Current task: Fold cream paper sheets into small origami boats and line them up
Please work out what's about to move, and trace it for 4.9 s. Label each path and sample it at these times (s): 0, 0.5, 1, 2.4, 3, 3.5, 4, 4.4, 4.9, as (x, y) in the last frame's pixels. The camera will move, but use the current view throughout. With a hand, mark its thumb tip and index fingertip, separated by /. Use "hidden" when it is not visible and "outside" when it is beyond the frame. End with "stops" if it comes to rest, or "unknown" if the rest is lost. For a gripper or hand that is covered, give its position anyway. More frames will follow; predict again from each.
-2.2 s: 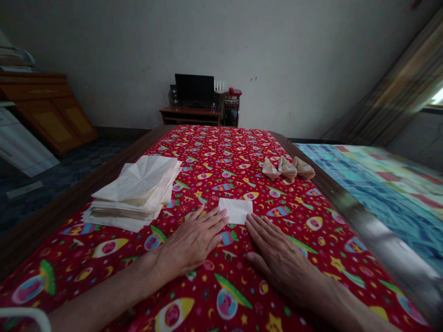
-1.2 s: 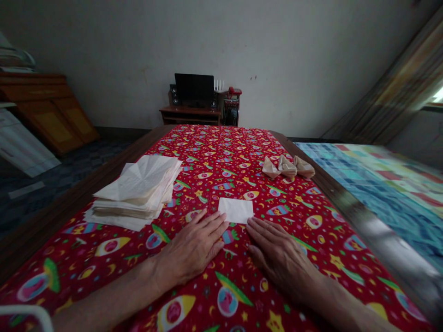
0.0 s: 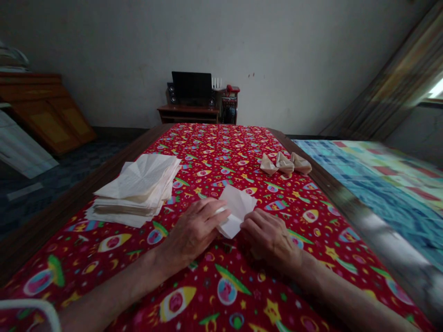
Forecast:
left hand: (219, 224)/(232, 215) (224, 225)/(221, 231) (223, 221)/(216, 227) (227, 240)/(240, 227) (201, 244)/(226, 229) (185, 247)/(212, 232) (224, 234)/(233, 228) (219, 229)/(229, 225) (215, 223)/(227, 222)
right hand: (245, 228)/(246, 234) (244, 228)/(243, 231) (252, 232)/(245, 233) (252, 239)/(243, 237) (249, 238)/(243, 235) (249, 238)/(243, 235) (248, 234)/(246, 237) (252, 205)/(248, 192) (253, 249)/(243, 238)

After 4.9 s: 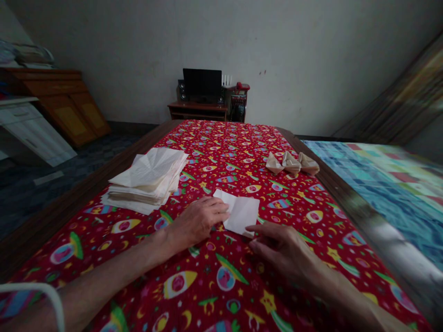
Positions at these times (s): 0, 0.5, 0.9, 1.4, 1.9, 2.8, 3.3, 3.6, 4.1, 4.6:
cream paper sheet for origami: (239, 212) (233, 210) (230, 207) (228, 207) (228, 206) (228, 205) (233, 205) (234, 207) (236, 204) (236, 208)
left hand: (217, 215)/(229, 216) (216, 225)/(230, 220) (213, 227)/(230, 222) (218, 228)/(230, 221) (216, 227)/(232, 220) (219, 234)/(235, 225) (220, 236)/(235, 226) (218, 234)/(236, 225) (218, 235)/(237, 220) (228, 220)/(238, 211)
right hand: (253, 242)/(244, 232) (249, 232)/(238, 229) (239, 214)/(241, 219) (236, 209)/(242, 215) (237, 209)/(244, 214) (240, 206)/(242, 210) (239, 261)/(231, 226) (252, 249)/(244, 222) (237, 244)/(232, 223) (245, 221)/(245, 224)

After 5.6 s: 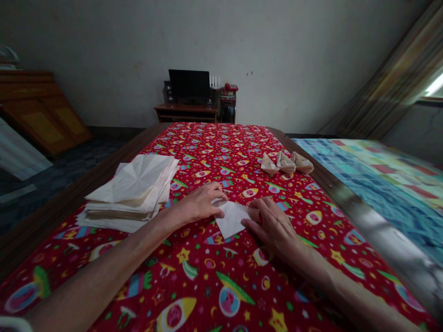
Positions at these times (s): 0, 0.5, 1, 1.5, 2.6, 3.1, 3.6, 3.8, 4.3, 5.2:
left hand: (223, 214)/(227, 202) (221, 214)/(231, 198) (228, 214)/(230, 202) (222, 205)/(223, 207) (232, 247)/(244, 224) (220, 237)/(227, 217) (219, 209)/(219, 209) (222, 212)/(223, 198) (220, 213)/(214, 212) (219, 223)/(220, 225)
right hand: (251, 224)/(250, 209) (248, 220)/(248, 213) (248, 217)/(247, 216) (251, 217)/(252, 225) (251, 235)/(243, 233) (255, 256)/(245, 226) (249, 229)/(252, 231) (248, 220)/(249, 215) (248, 220)/(249, 201) (255, 228)/(253, 231)

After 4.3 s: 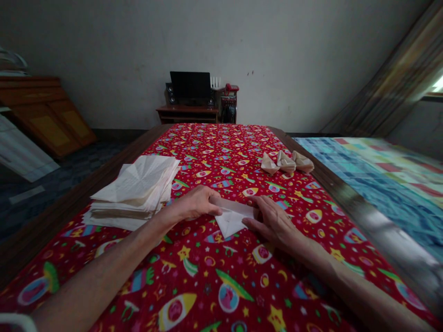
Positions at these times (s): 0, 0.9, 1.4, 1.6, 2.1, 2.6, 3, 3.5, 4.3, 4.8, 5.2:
cream paper sheet for origami: (231, 217) (235, 217) (235, 212) (234, 212) (234, 211) (238, 212) (235, 210) (234, 208) (233, 213) (230, 213) (227, 211)
left hand: (220, 212)/(214, 211) (218, 221)/(220, 223) (220, 219)/(220, 224) (218, 213)/(215, 220) (216, 211)/(211, 218) (224, 221)/(237, 216) (221, 239)/(242, 221) (225, 239)/(244, 223) (196, 237)/(218, 220) (208, 216)/(213, 221) (206, 207)/(215, 213)
right hand: (247, 219)/(248, 200) (254, 226)/(253, 229) (256, 220)/(256, 229) (255, 217)/(256, 223) (253, 215)/(258, 222) (252, 214)/(258, 221) (253, 216)/(255, 219) (244, 243)/(234, 217) (260, 245)/(251, 223) (245, 227)/(243, 228) (247, 227)/(235, 223)

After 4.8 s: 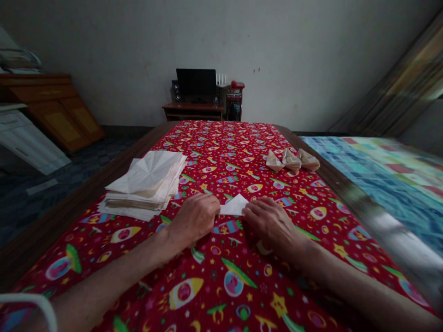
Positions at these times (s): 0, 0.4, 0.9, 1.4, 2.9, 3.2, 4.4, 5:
left hand: (214, 209)/(218, 214) (212, 201)/(221, 207) (212, 201)/(223, 204) (214, 196)/(222, 188) (224, 203)/(235, 198) (225, 206)/(235, 202) (228, 215)/(232, 216) (226, 219)/(230, 220)
right hand: (250, 221)/(248, 222) (251, 221)/(240, 216) (252, 218)/(238, 211) (248, 209)/(245, 210) (251, 207)/(246, 206) (249, 209)/(247, 211) (249, 213)/(244, 214) (248, 220)/(241, 216)

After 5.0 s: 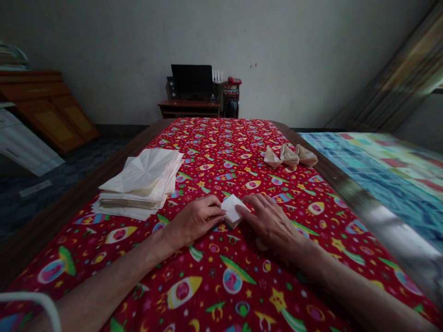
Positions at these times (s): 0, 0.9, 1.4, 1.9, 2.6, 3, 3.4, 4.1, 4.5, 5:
left hand: (224, 217)/(228, 217) (221, 208)/(220, 210) (221, 210)/(220, 210) (222, 205)/(218, 208) (230, 214)/(236, 209) (217, 221)/(237, 213) (210, 224)/(235, 213) (210, 225)/(235, 211) (209, 221)/(228, 209) (221, 206)/(220, 207)
right hand: (246, 218)/(239, 214) (247, 211)/(245, 215) (249, 215)/(245, 214) (249, 216)/(244, 214) (249, 208)/(251, 214) (252, 209)/(251, 213) (253, 209)/(251, 213) (252, 228)/(232, 211) (259, 232)/(241, 215) (255, 225)/(239, 217)

